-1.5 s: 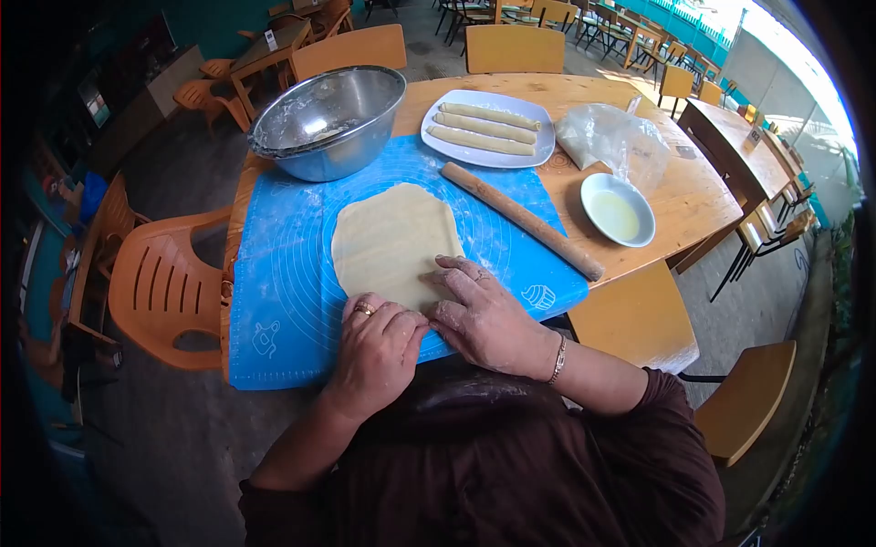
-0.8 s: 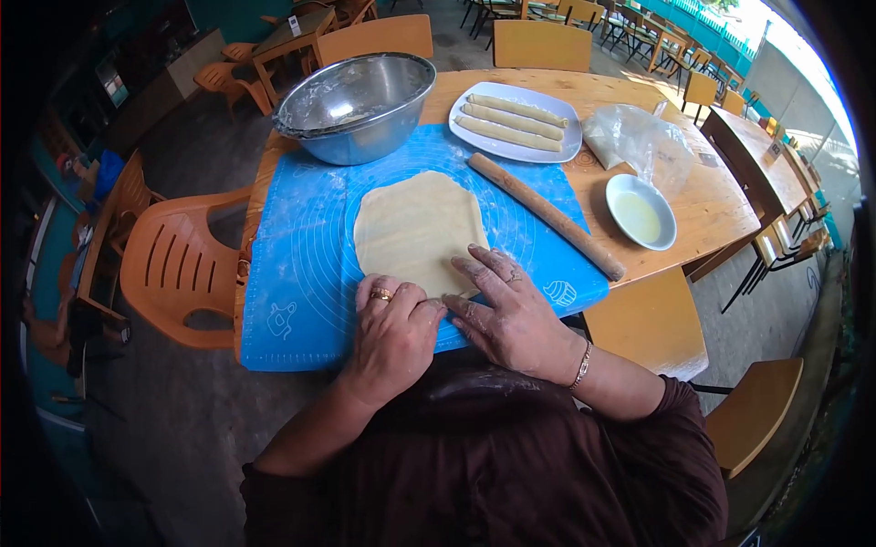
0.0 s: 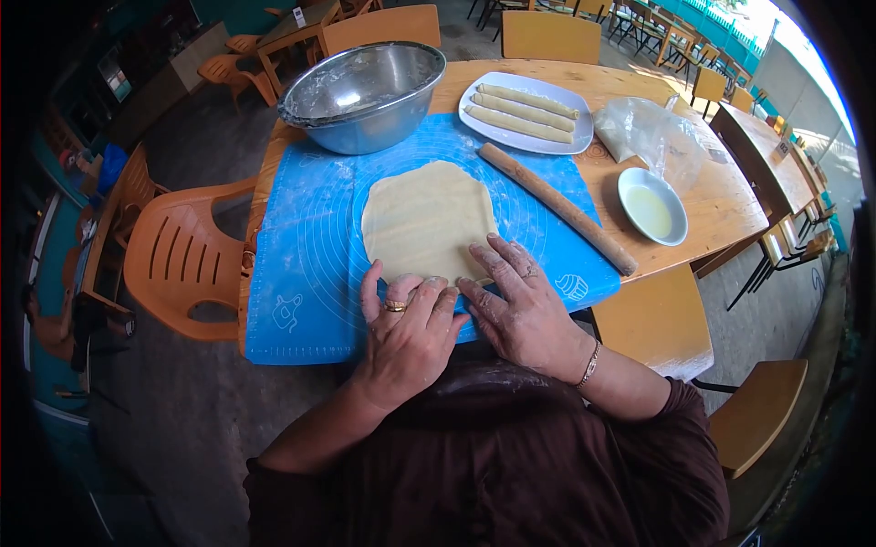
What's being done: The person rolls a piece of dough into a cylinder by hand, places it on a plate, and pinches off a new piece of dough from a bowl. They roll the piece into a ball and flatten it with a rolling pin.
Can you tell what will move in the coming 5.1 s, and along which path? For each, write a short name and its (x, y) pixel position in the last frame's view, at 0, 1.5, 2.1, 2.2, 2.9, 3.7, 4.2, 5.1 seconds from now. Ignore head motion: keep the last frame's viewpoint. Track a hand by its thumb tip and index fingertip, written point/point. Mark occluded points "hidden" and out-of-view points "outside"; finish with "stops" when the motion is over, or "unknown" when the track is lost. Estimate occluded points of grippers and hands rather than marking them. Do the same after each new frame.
left hand: (460, 321)/(453, 295) (475, 348)/(429, 286) (467, 339)/(418, 279) (469, 336)/(418, 276) (471, 310)/(420, 257) (481, 328)/(436, 265) (458, 292)/(426, 250) (426, 273)/(424, 255)
right hand: (477, 312)/(468, 281) (479, 308)/(474, 269) (482, 301)/(475, 260) (479, 296)/(477, 255) (472, 290)/(472, 248) unknown

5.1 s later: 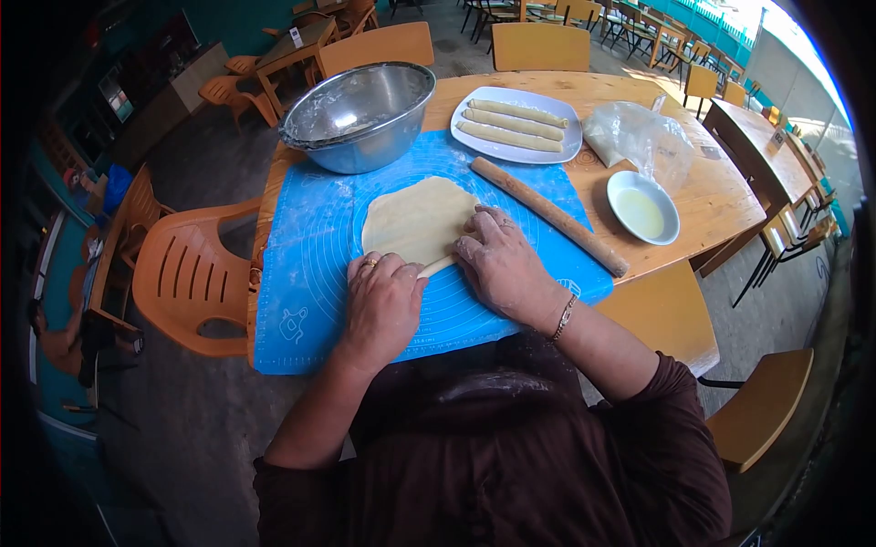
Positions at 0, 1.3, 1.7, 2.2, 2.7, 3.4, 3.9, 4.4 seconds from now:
left hand: (423, 283)/(420, 267) (417, 293)/(409, 278) (418, 294)/(413, 284) (416, 282)/(412, 269) (417, 280)/(416, 267) (420, 273)/(420, 261) (414, 266)/(408, 253) (417, 262)/(406, 253)
right hand: (463, 261)/(462, 247) (472, 258)/(473, 243) (473, 261)/(472, 243) (464, 257)/(459, 244) (456, 259)/(450, 244) (450, 258)/(443, 244) (446, 245)/(446, 237) (441, 249)/(432, 236)

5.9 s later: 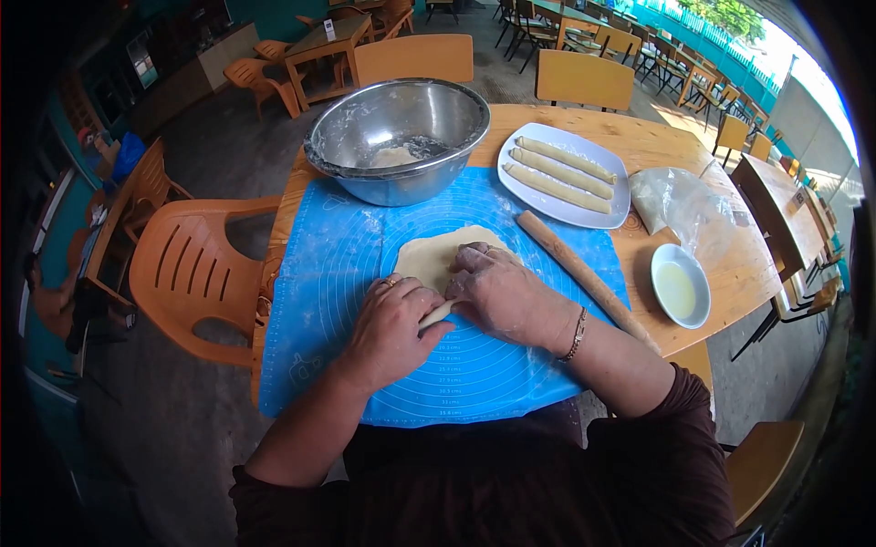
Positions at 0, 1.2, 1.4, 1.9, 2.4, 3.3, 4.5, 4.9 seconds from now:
pale piece of dough: (441, 271) (440, 269) (445, 268) (450, 267) (452, 260) (442, 260) (436, 245) (438, 244)
left hand: (447, 319)/(438, 308) (436, 316)/(430, 295) (438, 312)/(433, 293) (476, 351)/(442, 287) (497, 348)/(443, 269) (448, 332)/(396, 257) (450, 309)/(401, 239) (468, 330)/(424, 254)
right hand: (464, 309)/(453, 289) (473, 298)/(463, 276) (479, 288)/(472, 275) (504, 296)/(494, 257) (472, 308)/(467, 263) (485, 275)/(483, 238) (472, 262)/(468, 225) (489, 274)/(474, 238)

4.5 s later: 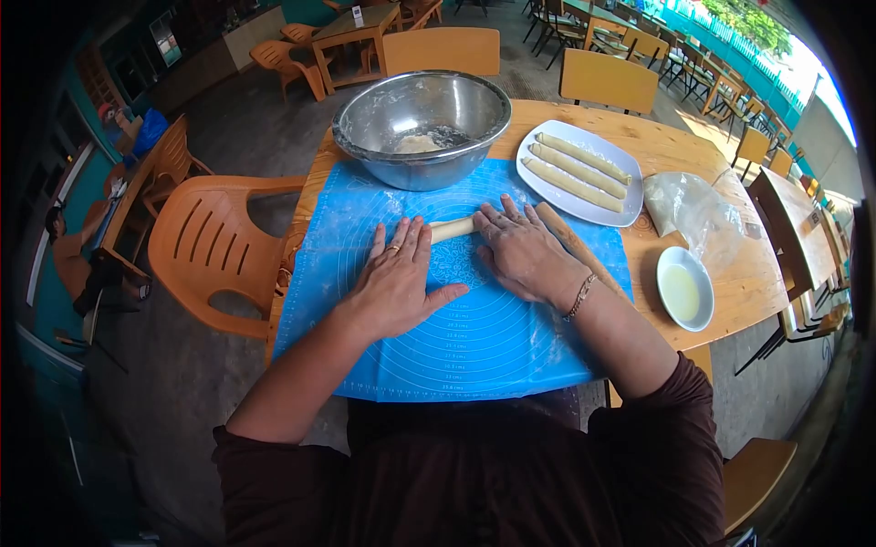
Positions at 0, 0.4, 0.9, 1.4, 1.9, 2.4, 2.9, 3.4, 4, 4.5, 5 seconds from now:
pale piece of dough: (453, 230) (454, 228) (456, 210) (457, 199) (456, 214) (464, 285) (460, 284) (463, 284) (460, 283) (462, 290) (467, 280)
left hand: (462, 290)/(420, 222) (477, 311)/(441, 237) (459, 253)/(426, 201) (434, 218)/(431, 194) (433, 213)/(434, 198) (454, 292)/(450, 282) (457, 293)/(459, 276) (452, 293)/(463, 277) (473, 310)/(457, 251) (466, 303)/(467, 273) (422, 290)/(425, 265)
right hand: (485, 248)/(484, 213) (501, 260)/(489, 225) (496, 232)/(482, 198) (486, 210)/(471, 188) (495, 211)/(481, 194) (491, 285)/(479, 269) (478, 281)/(472, 273) (492, 292)/(483, 276) (473, 300)/(459, 262) (494, 297)/(482, 266) (527, 286)/(517, 257)

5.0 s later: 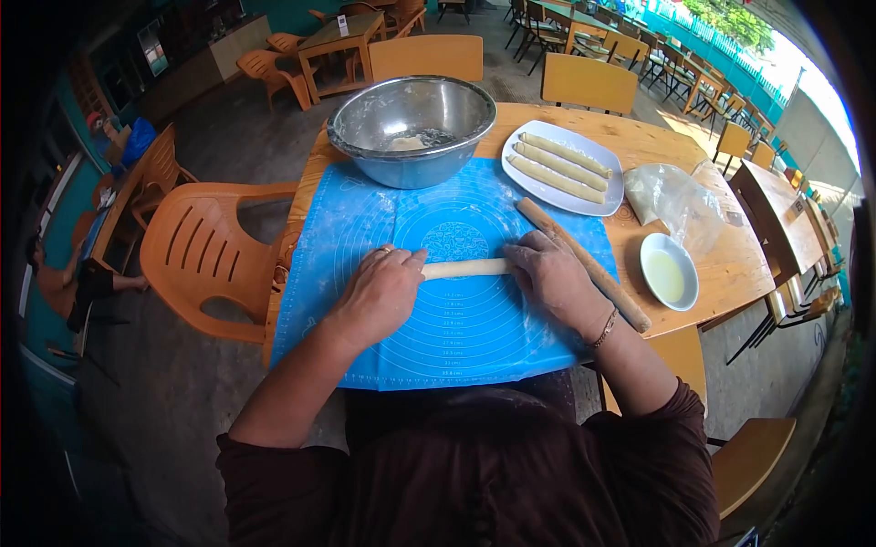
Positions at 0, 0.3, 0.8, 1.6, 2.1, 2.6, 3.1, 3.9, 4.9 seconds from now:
pale piece of dough: (458, 269) (448, 275) (457, 249) (452, 235) (449, 217) (464, 289) (462, 280) hidden (468, 313)
left hand: (417, 281)/(418, 257) (492, 339)/(466, 270) (477, 279)/(441, 221) (475, 304)/(449, 234) (427, 234)/(416, 209) (432, 297)/(429, 285) (478, 334)/(465, 272) (463, 227)/(443, 205) (454, 348)/(441, 292)
right hand: (517, 273)/(506, 245) (480, 315)/(470, 267) (484, 261)/(482, 220) (488, 280)/(491, 232) (489, 225)/(480, 211) (519, 284)/(511, 276) (482, 337)/(479, 280) (459, 238)/(471, 196) (514, 338)/(512, 288)

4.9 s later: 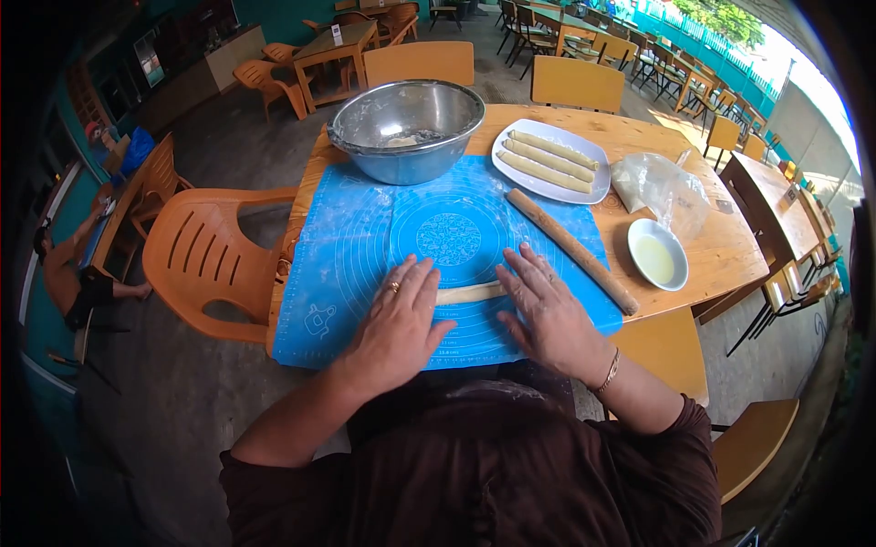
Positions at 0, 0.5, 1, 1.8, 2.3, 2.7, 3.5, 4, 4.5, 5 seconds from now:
pale piece of dough: (463, 294) (459, 271) (453, 238) (453, 266) (461, 288) (460, 271) (460, 280) (459, 277) (458, 273) (458, 265)
left hand: (450, 329)/(436, 275) (483, 325)/(450, 250) (462, 222)/(432, 195) (417, 269)/(415, 258) (481, 348)/(460, 290) (488, 324)/(454, 252) (491, 360)/(458, 272) (479, 242)/(446, 205) (486, 335)/(456, 253) (484, 293)/(453, 233)
right hand: (507, 317)/(503, 269) (465, 301)/(479, 244) (451, 218)/(465, 187) (509, 252)/(499, 242) (471, 350)/(471, 293) (464, 311)/(471, 252) (462, 336)/(471, 269) (457, 246)/(468, 209) (456, 310)/(467, 249) (457, 284)/(468, 230)

